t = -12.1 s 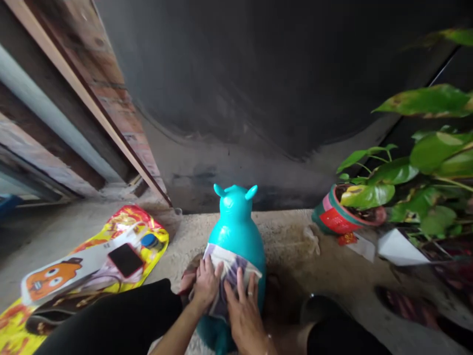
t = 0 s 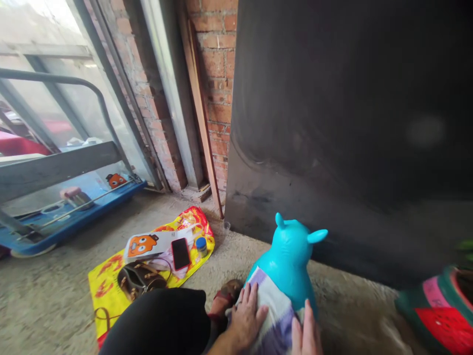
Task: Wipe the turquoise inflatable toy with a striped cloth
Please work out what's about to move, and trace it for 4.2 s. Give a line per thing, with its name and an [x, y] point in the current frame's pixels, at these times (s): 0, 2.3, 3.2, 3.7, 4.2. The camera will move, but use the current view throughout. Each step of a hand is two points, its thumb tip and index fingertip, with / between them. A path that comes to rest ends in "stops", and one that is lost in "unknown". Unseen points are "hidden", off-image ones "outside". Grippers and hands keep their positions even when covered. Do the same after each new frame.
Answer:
purple and white striped cloth: [271, 316] [279, 308] [274, 318] [278, 290] [279, 302]
left hand: [262, 309]/[253, 286] [267, 328]/[265, 285] [266, 349]/[265, 304] [283, 332]/[272, 276] [278, 317]/[276, 289]

